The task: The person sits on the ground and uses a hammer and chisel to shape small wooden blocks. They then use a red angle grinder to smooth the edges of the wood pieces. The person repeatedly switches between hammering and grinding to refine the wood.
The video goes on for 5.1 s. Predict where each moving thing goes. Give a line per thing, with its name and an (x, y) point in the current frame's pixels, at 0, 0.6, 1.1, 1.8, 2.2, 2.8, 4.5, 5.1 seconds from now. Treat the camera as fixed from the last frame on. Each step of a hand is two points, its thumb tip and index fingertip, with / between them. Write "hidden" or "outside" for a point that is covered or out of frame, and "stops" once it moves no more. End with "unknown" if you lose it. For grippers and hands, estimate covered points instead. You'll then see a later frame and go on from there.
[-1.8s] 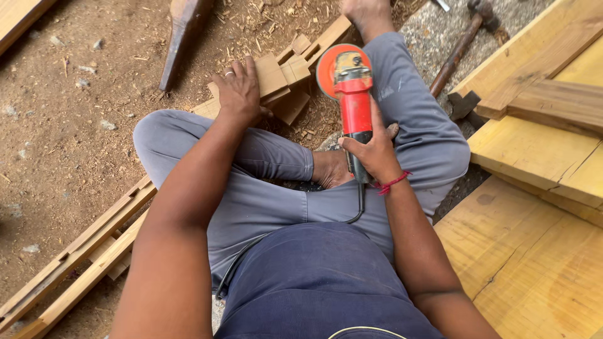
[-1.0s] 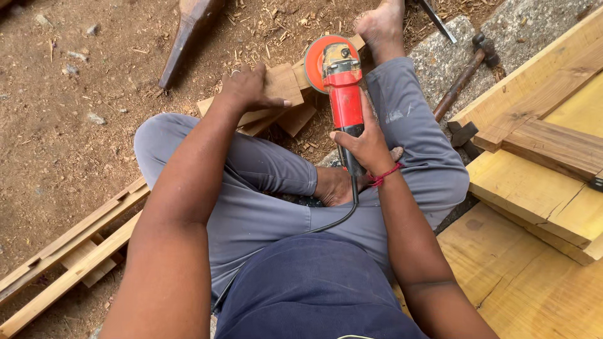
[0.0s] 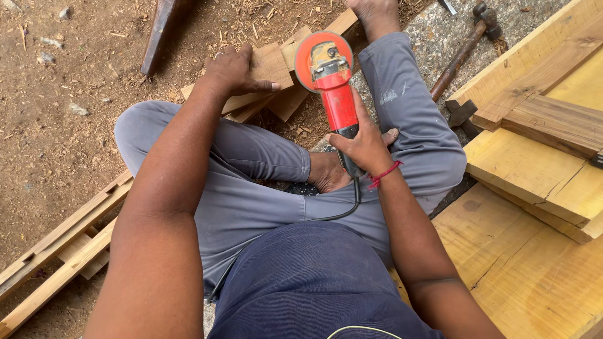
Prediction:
red angle grinder: (336, 96) (354, 83) (367, 80) outside outside hidden hidden hidden
short wooden block with tenons: (261, 71) (263, 70) (261, 65) (247, 66) (253, 57) outside (289, 25) (278, 21)
left hand: (278, 92)/(248, 51) (279, 92)/(248, 52) (286, 84)/(250, 46) outside outside (88, 284)/(65, 293) (289, 31)/(284, 24) (296, 43)/(282, 37)
right hand: (329, 135)/(356, 80) (337, 123)/(364, 73) (347, 120)/(380, 66) (278, 97)/(254, 48) (279, 83)/(251, 37) (328, 12)/outside unknown

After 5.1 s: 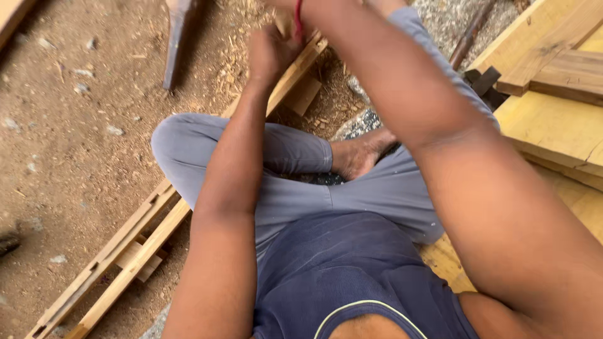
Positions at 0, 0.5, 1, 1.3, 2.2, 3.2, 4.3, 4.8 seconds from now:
short wooden block with tenons: (285, 19) (301, 21) outside outside (300, 21) (304, 8) outside outside
long mortised wooden beam: (158, 198) (161, 196) (71, 189) (131, 113) (161, 198) (165, 191) (162, 151) (96, 183)
left hand: (305, 38)/(291, 33) (295, 57)/(286, 53) outside outside outside/(319, 33) outside/(323, 14) outside outside

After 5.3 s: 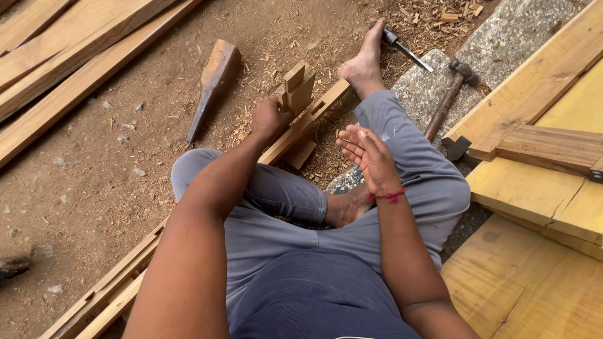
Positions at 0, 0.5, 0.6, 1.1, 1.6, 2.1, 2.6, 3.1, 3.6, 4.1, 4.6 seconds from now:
short wooden block with tenons: (298, 89) (306, 98) (306, 101) (306, 102) (299, 101) (296, 96) (296, 89) (295, 76) (239, 49) (186, 109) (166, 140)
long mortised wooden beam: (155, 237) (170, 234) (169, 235) (171, 233) (169, 231) (173, 209) stops
hammer with wooden handle: (447, 102) (447, 102) (447, 102) (447, 102) (454, 96) (404, 85) (334, 93) (334, 86) (363, 90) (444, 107) (430, 112)
left hand: (291, 112)/(287, 109) (279, 135)/(268, 135) (278, 136)/(268, 136) (294, 126)/(287, 122) (297, 120)/(288, 118) (296, 101)/(287, 88) (292, 96)/(287, 79) (293, 88)/(290, 75) (243, 49)/(235, 41) (163, 98)/(147, 99) (140, 143)/(142, 148)
right hand: (364, 129)/(350, 125) (297, 41)/(290, 60) (300, 42)/(288, 62) (313, 106)/(310, 93) (434, 117)/(461, 101) (394, 110)/(405, 93) (348, 125)/(349, 102) (344, 126)/(347, 103) (371, 119)/(379, 97) (456, 135)/(463, 118) (442, 128)/(444, 121)

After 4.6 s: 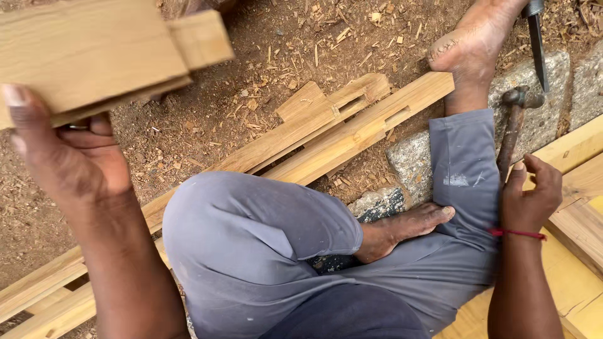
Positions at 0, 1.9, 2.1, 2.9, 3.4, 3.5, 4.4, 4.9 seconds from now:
red angle grinder: hidden outside outside outside (529, 223) (523, 201) (411, 124) (444, 144)
short wooden block with tenons: (89, 55) (324, 86) (324, 86) (324, 86) (324, 86) (330, 88) (313, 79) (316, 78)
left hand: (37, 100)/(37, 82) outside outside (424, 330)/(429, 322) (377, 209)/(374, 170) (345, 155)/(369, 85) (320, 130)/(330, 49) (321, 131)/(328, 46)

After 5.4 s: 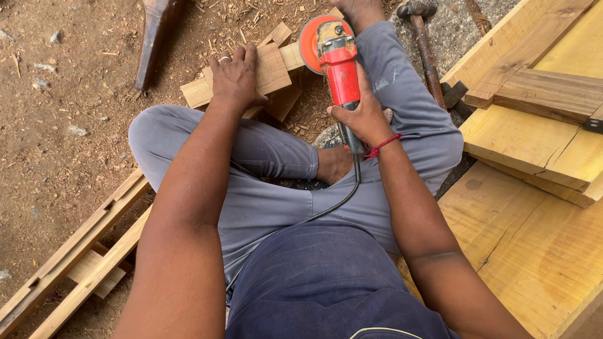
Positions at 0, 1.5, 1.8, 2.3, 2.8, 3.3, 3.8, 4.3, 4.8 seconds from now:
red angle grinder: (341, 74) (328, 85) (333, 85) (332, 76) (334, 69) (324, 82) (358, 81) (338, 80) (328, 74)
right hand: (330, 110)/(358, 57) (321, 125)/(347, 71) (323, 122)/(352, 68) (320, 115)/(348, 58) (321, 107)/(350, 50) (317, 119)/(342, 63) (341, 116)/(372, 67) (329, 114)/(353, 61) (321, 108)/(346, 53)

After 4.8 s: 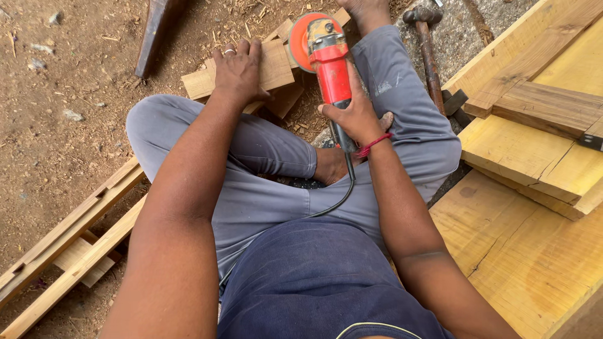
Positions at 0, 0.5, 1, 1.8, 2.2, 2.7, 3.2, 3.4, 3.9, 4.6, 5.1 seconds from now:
red angle grinder: (332, 73) (324, 65) (346, 87) (354, 73) (323, 64) (328, 88) (368, 82) (281, 80) outside outside hidden
short wooden block with tenons: (261, 68) (261, 68) (260, 68) (249, 74) (253, 71) (249, 71) (235, 68) (235, 68) (235, 68) (240, 70) (276, 30)
left hand: (271, 102)/(254, 38) (270, 104)/(255, 41) (270, 104)/(254, 39) (331, 151)/(311, 133) (272, 64)/(256, 43) (271, 62)/(254, 41) (306, 87)/(293, 81) (283, 115)/(311, 93) outside outside (125, 204)/(132, 193)
right hand: (323, 107)/(350, 54) (316, 103)/(344, 51) (334, 123)/(363, 74) (334, 111)/(370, 59) (313, 102)/(336, 49) (319, 126)/(344, 75) (342, 117)/(381, 63) (276, 162)/(286, 67) (209, 173)/(169, 133) (273, 91)/(243, 48) (315, 51)/(271, 37)

